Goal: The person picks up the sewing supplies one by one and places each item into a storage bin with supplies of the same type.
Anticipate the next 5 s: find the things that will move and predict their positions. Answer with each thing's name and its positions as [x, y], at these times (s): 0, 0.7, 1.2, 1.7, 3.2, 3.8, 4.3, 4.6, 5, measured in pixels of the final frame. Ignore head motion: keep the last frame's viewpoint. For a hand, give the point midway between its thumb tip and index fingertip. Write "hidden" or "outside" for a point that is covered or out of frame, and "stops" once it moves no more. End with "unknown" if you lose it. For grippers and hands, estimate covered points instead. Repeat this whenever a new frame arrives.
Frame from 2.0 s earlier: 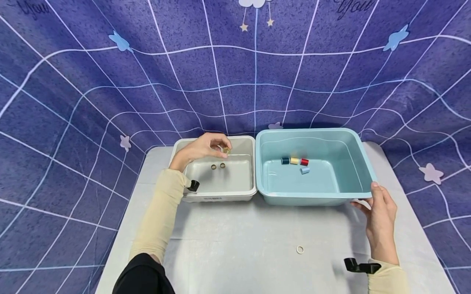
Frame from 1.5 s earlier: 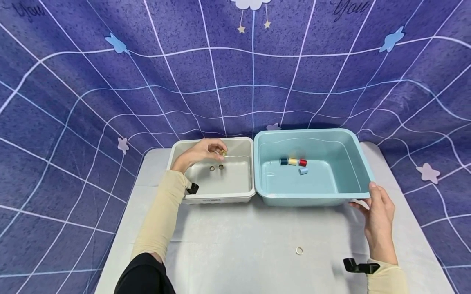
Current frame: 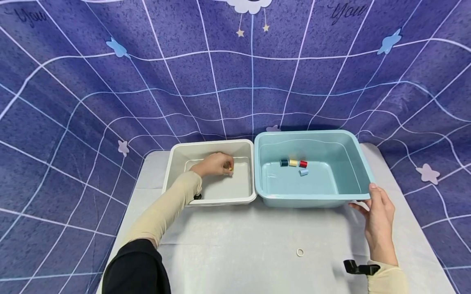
left hand: [227, 173] [226, 172] [225, 171] [225, 172] [214, 158] [218, 166] [222, 187] [232, 200] [243, 209]

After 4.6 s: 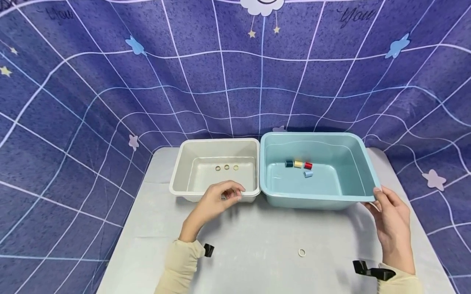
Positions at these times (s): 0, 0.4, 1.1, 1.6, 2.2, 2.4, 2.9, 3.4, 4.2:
left hand: [238, 195] [248, 204] [270, 221] [285, 235] [294, 248] [296, 250] [298, 254] [298, 258] [293, 256]

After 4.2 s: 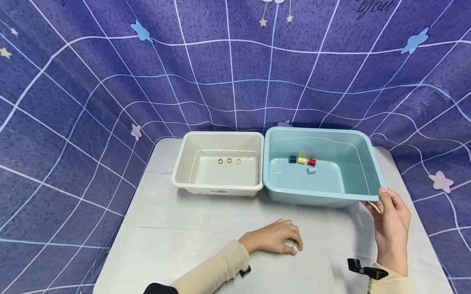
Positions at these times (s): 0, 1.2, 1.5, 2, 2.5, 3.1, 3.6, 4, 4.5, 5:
white ring: [296, 247] [277, 223] [269, 210] [256, 184] [249, 164] [236, 146] [234, 152] [236, 160] [230, 163] [232, 168]
left hand: [294, 252] [274, 227] [267, 215] [254, 188] [246, 168] [233, 150] [230, 153] [232, 159] [225, 162] [227, 168]

